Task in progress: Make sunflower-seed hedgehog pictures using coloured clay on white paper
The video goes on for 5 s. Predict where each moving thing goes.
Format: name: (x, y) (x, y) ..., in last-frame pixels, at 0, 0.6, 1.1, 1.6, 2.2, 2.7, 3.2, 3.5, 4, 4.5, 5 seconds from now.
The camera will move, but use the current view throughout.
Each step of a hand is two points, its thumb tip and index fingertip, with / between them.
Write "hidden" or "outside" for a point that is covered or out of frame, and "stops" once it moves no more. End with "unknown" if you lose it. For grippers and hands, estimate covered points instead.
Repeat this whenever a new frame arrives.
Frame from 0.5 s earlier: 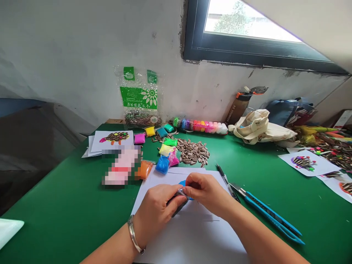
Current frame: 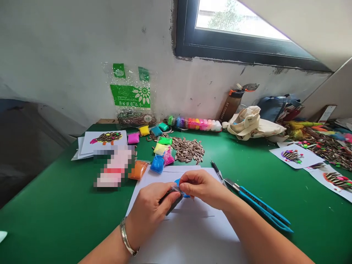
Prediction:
small bag of dark brown clay: (172, 197) (170, 195) (169, 196) (167, 195) (166, 195) (153, 175) (151, 172) stops
small dark brown clay piece: hidden hidden hidden hidden (182, 186) (183, 177) (173, 184) (176, 184) (172, 186) stops
left hand: (177, 195)/(179, 191) (177, 196)/(179, 193) (177, 195)/(176, 199) (177, 195)/(178, 196) (174, 190)/(175, 192) (158, 172)/(157, 160) (173, 180)/(187, 189) (173, 182)/(181, 186) (173, 181)/(176, 186) (175, 182)/(178, 189) (175, 183)/(178, 193)
right hand: (180, 187)/(181, 191) (182, 190)/(176, 195) (183, 191)/(181, 195) (183, 192)/(180, 200) (183, 186)/(185, 194) (183, 178)/(184, 185) (177, 187)/(170, 189) (175, 190)/(168, 183) (173, 193)/(169, 185) (178, 183)/(174, 189) (177, 185)/(172, 191)

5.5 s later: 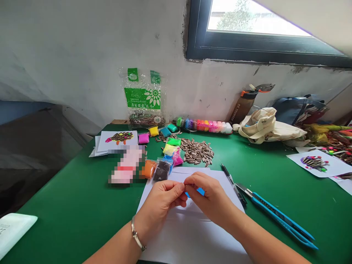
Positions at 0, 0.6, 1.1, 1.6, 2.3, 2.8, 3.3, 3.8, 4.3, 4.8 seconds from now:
small dark brown clay piece: (184, 186) (185, 188) (183, 186) (192, 178) (190, 182) (194, 177) (203, 191) (202, 196) (203, 191) (204, 191)
left hand: (187, 184)/(189, 196) (187, 185)/(188, 198) (186, 185)/(187, 194) (184, 183)/(183, 188) (185, 183)/(184, 187) (183, 180)/(182, 182) (185, 183)/(184, 189) stops
right hand: (188, 187)/(185, 193) (189, 189)/(185, 195) (189, 190)/(186, 196) (194, 180)/(192, 183) (192, 182)/(190, 188) (196, 179)/(192, 177) (207, 192)/(201, 194) (205, 196)/(203, 203) (206, 193)/(201, 197) (205, 191)/(206, 198)

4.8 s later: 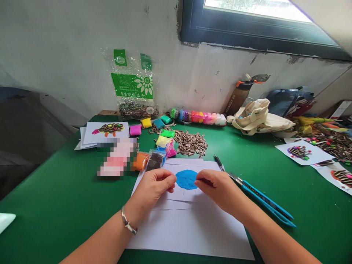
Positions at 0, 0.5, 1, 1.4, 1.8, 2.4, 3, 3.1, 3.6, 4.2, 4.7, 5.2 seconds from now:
small dark brown clay piece: (196, 181) (195, 181) (196, 188) (194, 186) (193, 187) (194, 191) (194, 192) (194, 191) (195, 192) hidden hidden hidden
left hand: (180, 176)/(177, 182) (179, 178)/(178, 186) (179, 179)/(180, 186) (179, 179)/(180, 185) (179, 179)/(180, 185) (178, 179)/(180, 185) (179, 178)/(180, 185) (179, 179)/(180, 185) (179, 178)/(180, 184) (179, 175)/(177, 193) (179, 174)/(178, 196) (180, 175)/(182, 192)
right hand: (197, 181)/(198, 188) (198, 181)/(197, 187) (199, 186)/(200, 193) (198, 186)/(194, 189) (199, 188)/(194, 194) (198, 193)/(193, 195) (202, 197)/(196, 202) (202, 197)/(196, 203) (204, 197)/(200, 207) (197, 189)/(186, 184) (180, 184)/(177, 193) (182, 180)/(178, 185)

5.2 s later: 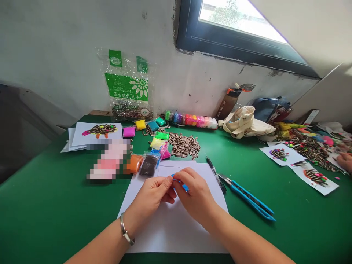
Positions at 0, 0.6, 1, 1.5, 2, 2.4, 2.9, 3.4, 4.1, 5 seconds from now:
small dark brown clay piece: (172, 180) (172, 181) (173, 182) (175, 184) (176, 185) (174, 184) (175, 183) (179, 182) (178, 191) (175, 195)
left hand: (175, 177)/(177, 194) (177, 177)/(182, 195) (175, 179)/(179, 191) (176, 182)/(181, 187) (179, 181)/(181, 193) (178, 179)/(179, 196) (177, 178)/(179, 196) (171, 174)/(175, 187) (171, 184)/(172, 196) (172, 185)/(175, 195)
right hand: (176, 182)/(173, 187) (174, 186)/(168, 185) (176, 186)/(169, 185) (177, 186)/(171, 182) (178, 188)/(171, 186) (178, 188)/(171, 188) (178, 187)/(172, 192) (182, 185)/(177, 184) (183, 194)/(182, 199) (187, 201)/(179, 205)

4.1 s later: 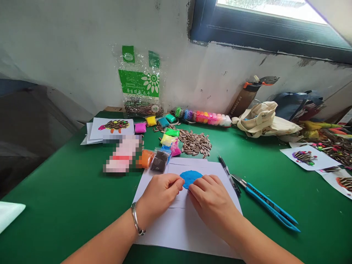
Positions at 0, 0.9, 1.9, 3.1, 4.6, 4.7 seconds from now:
left hand: (182, 180)/(183, 193) (183, 182)/(186, 192) (185, 197)/(189, 201) (185, 201)/(189, 202) (186, 200)/(190, 199) (185, 198)/(190, 198)
right hand: (194, 191)/(193, 197) (198, 199)/(190, 203) (199, 195)/(191, 196) (206, 189)/(194, 191) (216, 199)/(199, 191) (216, 199)/(199, 193)

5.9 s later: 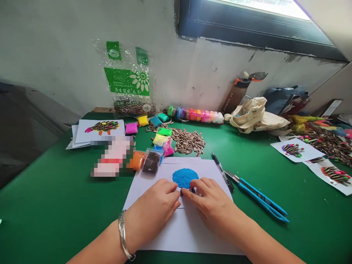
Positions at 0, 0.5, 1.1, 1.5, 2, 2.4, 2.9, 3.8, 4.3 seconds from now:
sunflower seed: hidden hidden hidden hidden hidden hidden hidden (201, 154) (187, 164)
left hand: (177, 201)/(181, 201) (178, 202)/(180, 203) (178, 200)/(180, 201) (178, 201)/(180, 202) (178, 201)/(182, 200) (177, 199)/(182, 197) (170, 183)/(175, 178) (177, 191)/(182, 180) (184, 202)/(186, 181)
right hand: (198, 198)/(183, 191) (194, 200)/(179, 194) (186, 209)/(179, 194) (189, 205)/(182, 191) (198, 197)/(192, 191) (199, 196)/(191, 189) (205, 174)/(197, 175) (205, 156)/(200, 156) (191, 163)/(187, 166)

